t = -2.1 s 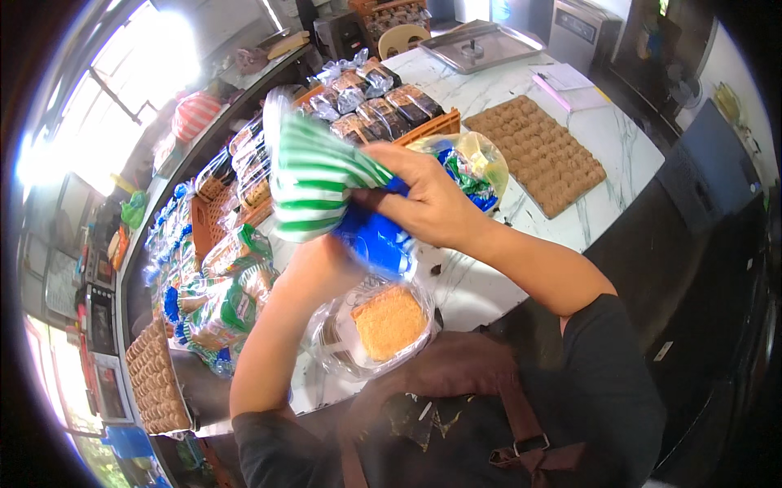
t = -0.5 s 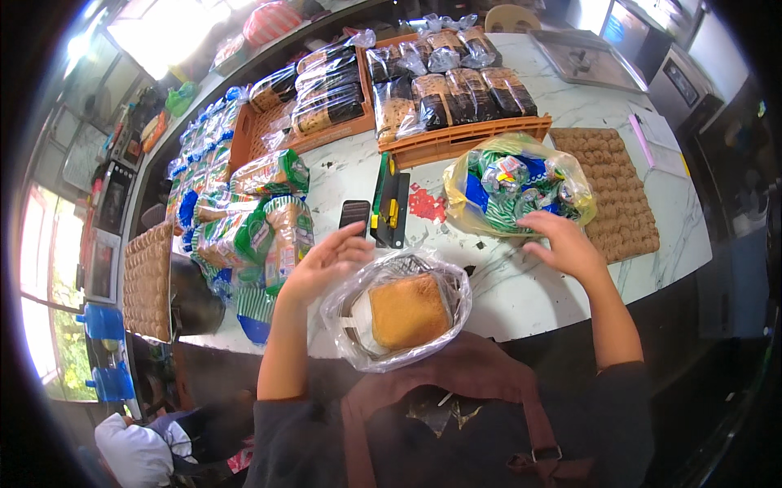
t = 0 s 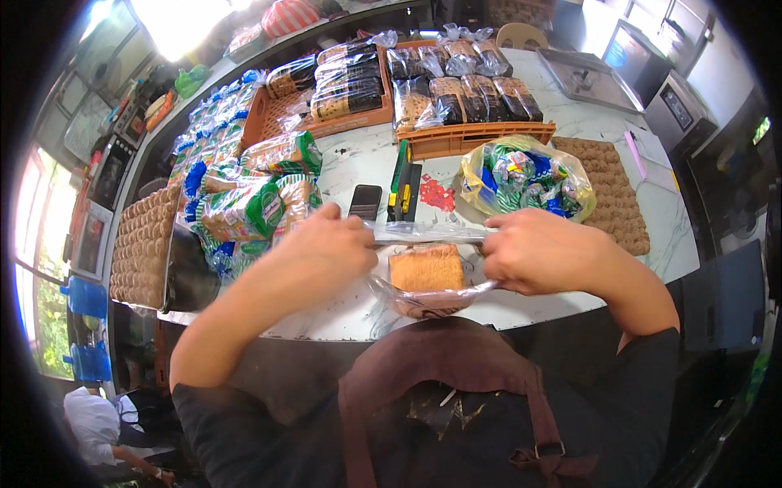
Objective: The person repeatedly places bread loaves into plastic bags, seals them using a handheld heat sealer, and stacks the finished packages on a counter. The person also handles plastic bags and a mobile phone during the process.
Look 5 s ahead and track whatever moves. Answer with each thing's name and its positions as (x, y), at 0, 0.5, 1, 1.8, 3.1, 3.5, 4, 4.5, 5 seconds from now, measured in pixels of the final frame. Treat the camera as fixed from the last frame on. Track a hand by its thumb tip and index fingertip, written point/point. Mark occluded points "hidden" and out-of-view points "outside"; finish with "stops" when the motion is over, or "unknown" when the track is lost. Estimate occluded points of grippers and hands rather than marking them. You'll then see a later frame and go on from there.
bread loaf in clear bag with black and tan print: (428, 270) (430, 290) (422, 287) (437, 284) (444, 285) (424, 279) (424, 290) (414, 293) (410, 303)
left hand: (358, 273)/(362, 269) (362, 330)/(373, 316) (347, 282)/(349, 243) (419, 299)/(418, 259) (472, 288)/(482, 261) (436, 234)/(448, 227) (421, 298)/(418, 263) (448, 310)/(466, 282) (433, 288)/(435, 261)
right hand: (505, 274)/(510, 271) (524, 311)/(522, 300) (508, 285)/(506, 238) (437, 314)/(433, 272) (418, 285)/(408, 221) (465, 254)/(451, 243) (466, 257)/(463, 262) (458, 265)/(457, 261) (448, 276)/(443, 269)

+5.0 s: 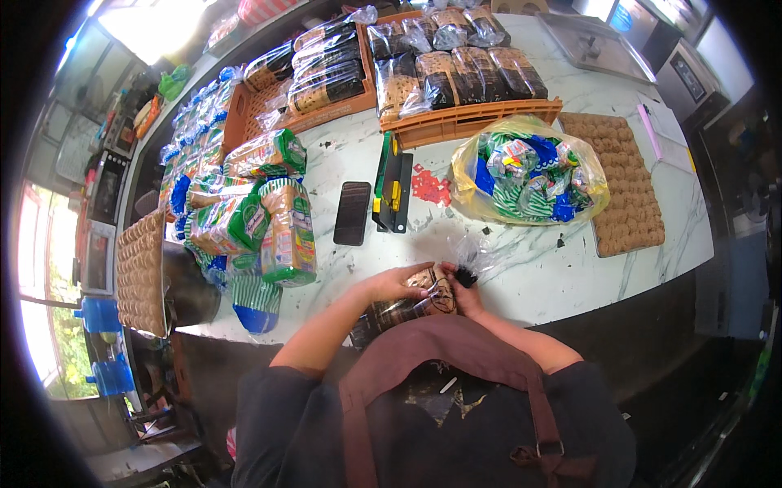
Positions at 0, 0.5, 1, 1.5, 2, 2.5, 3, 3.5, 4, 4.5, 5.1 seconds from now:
bread loaf in clear bag with black and tan print: (409, 303) (403, 297) (402, 302) (401, 299) (406, 298) (398, 292) (437, 272) (452, 292) (454, 287) (442, 290) (451, 287)
black mobile phone: (352, 213) (352, 213) (352, 212) (338, 187) (333, 180) stops
left hand: (428, 296)/(431, 263) (442, 312)/(458, 282) (365, 241)/(340, 219) (352, 208)/(320, 189) (401, 289)/(401, 257) (433, 314)/(449, 280) (409, 323)/(426, 316) (398, 269)/(424, 259) (419, 323)/(435, 311) (409, 290)/(411, 304) (421, 285)/(427, 274)
right hand: (447, 274)/(442, 265) (450, 270)/(444, 269) (447, 271)/(446, 274) (451, 273)/(451, 277) (450, 269)/(450, 274) (457, 255)/(450, 258) (413, 237)/(416, 243) (418, 285)/(427, 272) (419, 300)/(425, 291) (422, 296)/(426, 285) (436, 287)/(434, 278)

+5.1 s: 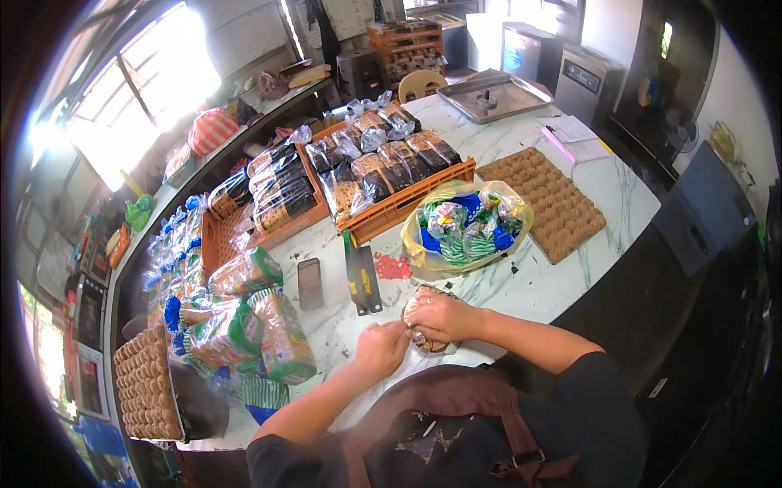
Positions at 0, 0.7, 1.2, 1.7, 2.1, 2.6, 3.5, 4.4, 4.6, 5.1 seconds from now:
bread loaf in clear bag with black and tan print: (431, 327) (474, 321) (466, 331) (423, 335) (419, 327) (441, 332) (474, 350) (470, 334) (461, 340) (434, 354)
green, black and yellow bag sealer: (360, 274) (360, 271) (361, 302) stops
left hand: (407, 334)/(409, 325) (366, 286)/(349, 284) (388, 349)/(380, 333) (355, 322)/(359, 317) (359, 321)/(358, 326) (368, 332)/(368, 330) (410, 347)/(417, 334) (409, 344)/(410, 345) (400, 346)/(400, 337) (378, 352)/(381, 347)
right hand: (419, 331)/(415, 324) (493, 296)/(485, 292) (434, 314)/(433, 310) (370, 317)/(372, 318) (374, 323)/(380, 324) (389, 332)/(389, 330) (430, 335)/(426, 335) (418, 346)/(413, 346) (416, 344)/(405, 343) (398, 347)/(385, 348)

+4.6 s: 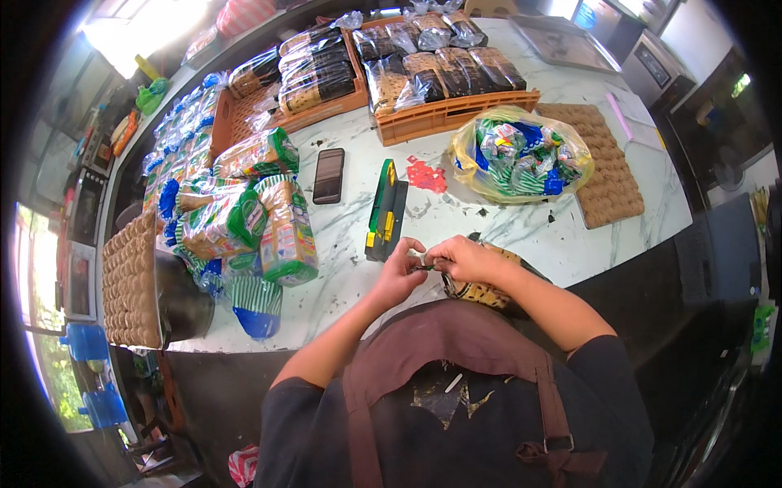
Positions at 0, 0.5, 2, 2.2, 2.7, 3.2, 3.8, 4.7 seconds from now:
bread loaf in clear bag with black and tan print: (489, 278) (456, 286) (433, 255) (436, 259) (461, 269) (499, 286) (518, 279) (507, 285)
left hand: (423, 268)/(426, 257) (397, 269)/(402, 264) (371, 233)/(373, 222) (374, 239)/(374, 227) (383, 247)/(387, 231) (440, 268)/(446, 266) (441, 264)/(448, 259) (452, 285)/(451, 287)
right hand: (438, 269)/(427, 264) (419, 268)/(405, 265) (389, 237)/(393, 224) (393, 241)/(399, 227) (420, 256)/(420, 245) (459, 267)/(462, 255) (464, 272)/(447, 267) (458, 283)/(451, 267)

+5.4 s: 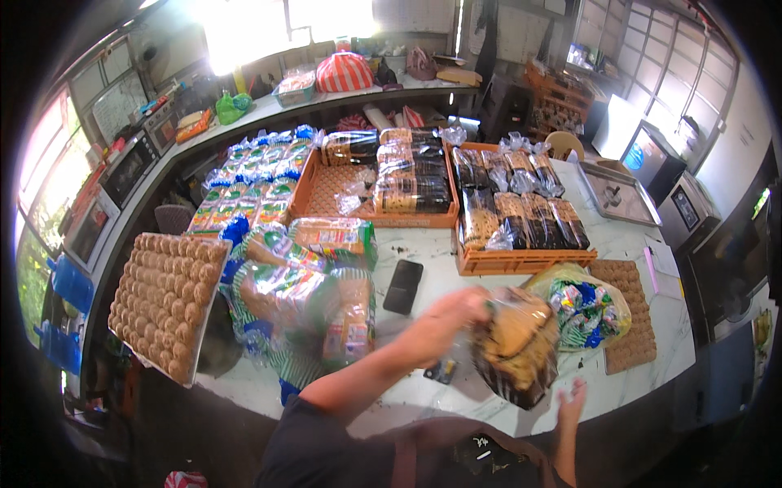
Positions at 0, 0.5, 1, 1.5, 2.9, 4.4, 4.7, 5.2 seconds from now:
bread loaf in clear bag with black and tan print: (513, 345) (331, 164) (344, 163) (348, 164) (357, 163) stops
bread loaf in green-striped and blue wrapper: (287, 299) (287, 299) (287, 299) (287, 299) (287, 299) (398, 267) (530, 324) (563, 368)
left hand: (480, 309)/(489, 319) (287, 139)/(297, 146) (335, 171)/(330, 184) (363, 182)/(352, 177) (287, 330)/(285, 322) (376, 203)/(377, 202) (524, 251)/(522, 248) (540, 390)/(548, 388)
right hand: (555, 392)/(574, 379) (457, 409)/(513, 390) (461, 420)/(517, 403) (470, 429)/(520, 408) (518, 396)/(515, 390) (534, 410)/(534, 403) (553, 400)/(554, 391) (566, 380)/(583, 349)

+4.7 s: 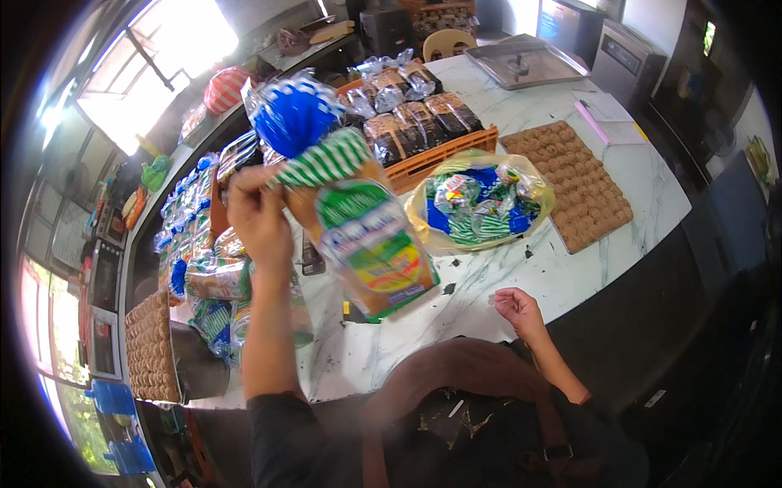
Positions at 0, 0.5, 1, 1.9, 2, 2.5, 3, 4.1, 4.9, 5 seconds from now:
bread loaf in green-striped and blue wrapper: (364, 242) (456, 273) (453, 280) (452, 301) (453, 297) (447, 292) (441, 280) (439, 247) (460, 272) (459, 269)
small red bread clip: hidden hidden (454, 278) hidden hidden hidden (487, 310) (397, 336) hidden hidden
left hand: (278, 186)/(277, 183) (441, 305)/(444, 301) (453, 288)/(440, 278) (441, 291)/(439, 286) (444, 289)/(438, 287) (432, 281)/(429, 275) (470, 321)/(475, 309) (393, 335)/(394, 331) (422, 261)/(425, 252) (440, 240)/(446, 231)
right hand: (496, 306)/(497, 295) (459, 286)/(466, 243) (446, 242)/(452, 236) (443, 290)/(439, 282) (437, 287)/(434, 277) (430, 276)/(424, 261) (422, 254)/(421, 239) (442, 215)/(428, 204) (532, 306)/(494, 295) (531, 312)/(482, 299)

